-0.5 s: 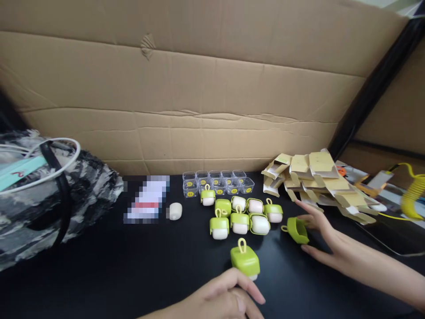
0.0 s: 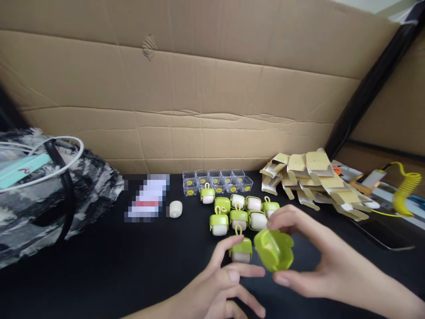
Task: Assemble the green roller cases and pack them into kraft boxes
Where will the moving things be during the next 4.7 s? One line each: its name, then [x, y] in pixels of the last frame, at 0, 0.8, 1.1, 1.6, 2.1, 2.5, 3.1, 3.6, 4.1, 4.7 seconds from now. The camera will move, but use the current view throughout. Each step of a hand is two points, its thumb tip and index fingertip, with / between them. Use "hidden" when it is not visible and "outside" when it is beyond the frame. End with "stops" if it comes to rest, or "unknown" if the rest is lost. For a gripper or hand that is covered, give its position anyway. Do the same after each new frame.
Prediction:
green lid with loop: [274, 250] [237, 267] [235, 268] [228, 269] [230, 269] [230, 272] [233, 284] [231, 283] [232, 286] [241, 281]
white roller: [175, 209] [173, 212] [209, 207] [235, 256] [240, 273] [242, 273] [245, 287] [244, 284] [246, 285] [241, 280]
left hand: [242, 278]/[242, 241] [239, 289]/[241, 240] [227, 262]/[245, 259] [226, 247]/[242, 265] [226, 259]/[242, 264] [230, 262]/[247, 264] [232, 285]/[239, 269] [232, 275]/[236, 275] [237, 280]/[246, 270] [232, 256]/[251, 271]
right hand: [276, 269]/[272, 236] [182, 213]/[165, 218] [207, 222]/[202, 200] [240, 271]/[224, 250] [234, 291]/[222, 258] [233, 300]/[229, 269] [236, 299]/[235, 285] [233, 310]/[233, 280] [237, 307]/[234, 282] [239, 307]/[230, 262]

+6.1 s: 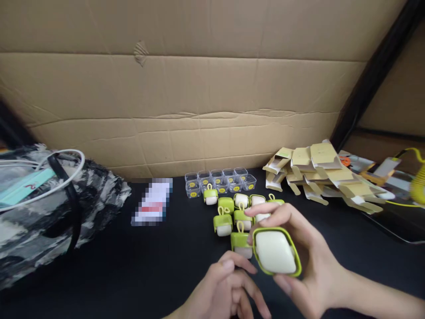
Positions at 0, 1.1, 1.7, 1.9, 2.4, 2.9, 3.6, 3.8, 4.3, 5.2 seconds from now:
green lid with loop: [276, 252] [206, 229] [175, 225] [177, 227] [184, 214] [187, 201] [182, 200] stops
green lid with white roller: [211, 197] [211, 197] [211, 197] [211, 197] [211, 197] [211, 197] [209, 199] [209, 201] [195, 205] [189, 230]
clear plastic cup with yellow sticker: [193, 190] [196, 219] [196, 226] [197, 227] [193, 218] [188, 209] stops
clear plastic cup with yellow sticker: [192, 179] [192, 179] [192, 179] [192, 179] [192, 179] [192, 179] [187, 170] [178, 173] [191, 232] [191, 241]
left hand: [234, 255]/[254, 274] [198, 230]/[191, 206] [198, 232]/[190, 205] [197, 232]/[190, 205] [192, 222]/[193, 205] [188, 213]/[184, 191] [191, 170]/[190, 165] [183, 183]/[175, 165] [194, 244]/[189, 223] [192, 245]/[186, 219]
right hand: [270, 276]/[265, 234] [216, 235]/[210, 204] [195, 233]/[191, 211] [193, 231]/[193, 215] [231, 267]/[199, 258] outside [207, 201]/[207, 193] [206, 201]/[206, 193] [197, 217]/[198, 198] [189, 250]/[191, 230]

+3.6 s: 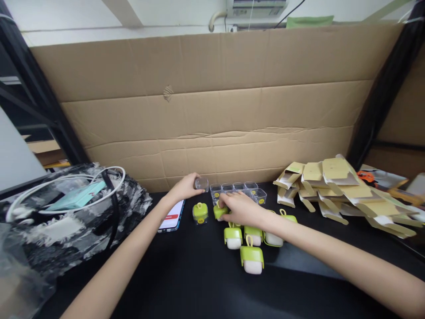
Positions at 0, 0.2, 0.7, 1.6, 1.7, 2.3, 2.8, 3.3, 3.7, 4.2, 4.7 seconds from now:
green lid with white roller: [220, 211] [221, 213] [208, 215] [202, 238] [202, 239] [200, 219] [200, 209] stops
green lid with white roller: [232, 237] [232, 237] [232, 237] [232, 237] [232, 237] [232, 237] [230, 237] [231, 239] [231, 239] [196, 229] [200, 235]
clear plastic cup with yellow sticker: [201, 183] [194, 186] [204, 241] [204, 250] [204, 251] [201, 228] [202, 219] hidden hidden hidden hidden
clear plastic cup with yellow sticker: [216, 195] [216, 195] [216, 195] [216, 195] [216, 195] [216, 195] [216, 195] [219, 198] [197, 236] [202, 243] [203, 245]
left hand: [204, 183]/[204, 178] [198, 195]/[192, 179] [206, 253]/[202, 233] [205, 254]/[200, 228] [204, 254]/[203, 232] [202, 229]/[198, 217] [209, 203]/[208, 193] [216, 201]/[215, 203] [195, 245]/[200, 246] [201, 248]/[194, 225] [203, 248]/[198, 225]
right hand: [219, 213]/[219, 205] [218, 213]/[218, 205] [210, 226]/[211, 208] [202, 257]/[204, 238] [203, 259]/[203, 234] [232, 242]/[227, 229] [231, 252]/[226, 239] [231, 253]/[224, 239] [233, 252]/[225, 241] [200, 237]/[198, 222] [200, 245]/[197, 233]

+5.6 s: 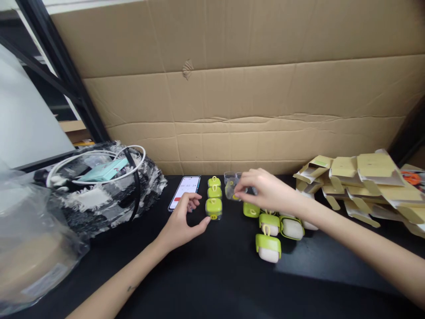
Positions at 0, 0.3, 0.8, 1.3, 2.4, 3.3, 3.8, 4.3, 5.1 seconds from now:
green lid with white roller: [268, 248] [268, 248] [268, 248] [268, 248] [268, 248] [268, 248] [266, 252] [234, 231] [228, 240]
green lid with white roller: [251, 209] [251, 209] [247, 203] [221, 220] [211, 219] [212, 205] stops
clear plastic cup with yellow sticker: [232, 190] [222, 231] [221, 233] [219, 235] [212, 230] [213, 215] hidden hidden hidden
clear plastic cup with yellow sticker: [242, 178] [242, 178] [242, 178] [242, 178] [242, 180] [233, 217] [228, 232] [230, 247] [229, 254]
left hand: [206, 217]/[202, 200] [220, 256]/[217, 223] [218, 248]/[216, 226] [216, 246]/[210, 229] [206, 232]/[205, 218] [210, 224]/[211, 208] [221, 246]/[225, 246] [231, 262]/[225, 224] [223, 259]/[229, 230]
right hand: [236, 194]/[237, 197] [224, 240]/[222, 236] [237, 204]/[237, 196] [225, 232]/[216, 215] [240, 181]/[238, 174] [248, 231]/[252, 224] [277, 275]/[263, 250] [240, 250]/[234, 221] [233, 241]/[231, 226]

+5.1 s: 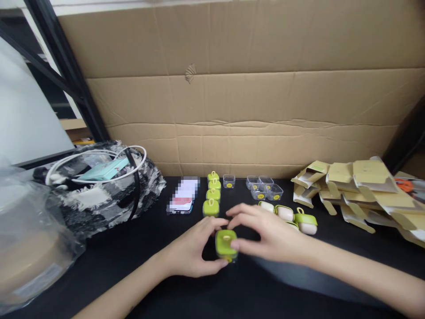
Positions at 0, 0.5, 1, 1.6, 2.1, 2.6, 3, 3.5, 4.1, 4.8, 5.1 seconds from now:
green lid with white roller: [226, 242] [209, 226] stops
green lid with white roller: [267, 227] [267, 227] [267, 228] [266, 230] [260, 233] [255, 248] [254, 247] [250, 232] [224, 177] stops
clear plastic cup with yellow sticker: [227, 256] [210, 237] stops
clear plastic cup with yellow sticker: [229, 182] [228, 183] [243, 230] [249, 246] [252, 254] [251, 260] [252, 261] [247, 243] [225, 183] stops
clear plastic cup with yellow sticker: [252, 182] [252, 182] [252, 182] [252, 182] [252, 182] [252, 182] [252, 182] [252, 182] [246, 179] [238, 177] [248, 251]
left hand: [221, 261]/[228, 232] [203, 238]/[214, 220] [202, 233]/[207, 204] [247, 259]/[248, 259] [255, 271]/[243, 236] [257, 270]/[245, 233] [258, 270]/[245, 226] [252, 277]/[237, 221] [243, 274]/[241, 229] [242, 268]/[241, 229] [244, 270]/[236, 223]
right hand: [232, 243]/[229, 228] [229, 187]/[227, 181] [251, 256]/[249, 240] [271, 238]/[265, 230] [263, 250]/[260, 233] [258, 268]/[243, 237] [257, 267]/[247, 231] [256, 245]/[253, 236] [227, 178]/[225, 171] [238, 183]/[238, 178] [250, 269]/[251, 259]

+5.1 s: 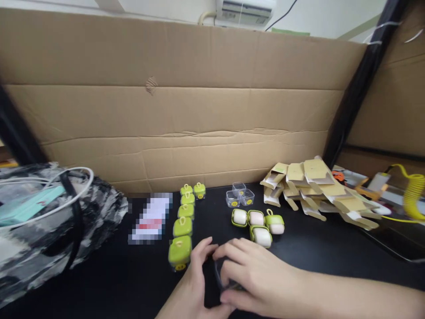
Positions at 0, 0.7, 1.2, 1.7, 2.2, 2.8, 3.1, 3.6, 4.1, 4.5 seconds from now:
green lid with white roller: [261, 236] [279, 250] [275, 250] [236, 269] [236, 273] [235, 275] [224, 208] [200, 198] stops
clear plastic cup with yellow sticker: [224, 273] [231, 269] [235, 274] [234, 288] [233, 291] [234, 293] [216, 213] [200, 205] stops
clear plastic cup with yellow sticker: [233, 198] [233, 198] [233, 198] [233, 198] [233, 198] [233, 198] [233, 198] [233, 196] [233, 195] [236, 273]
left hand: [223, 296]/[211, 242] [221, 292]/[228, 255] [228, 300]/[230, 254] [233, 300]/[231, 259] [231, 300]/[231, 260] [231, 306]/[229, 260] [226, 311]/[225, 266] [223, 305]/[224, 262] [223, 293]/[226, 256] [229, 292]/[224, 245]
right hand: [226, 296]/[227, 283] [280, 262]/[271, 254] [284, 260]/[269, 246] [237, 301]/[231, 270] [238, 303]/[230, 278] [246, 302]/[230, 289] [232, 218]/[224, 203] [203, 200]/[201, 192] [233, 202]/[225, 182] [245, 296]/[228, 252]

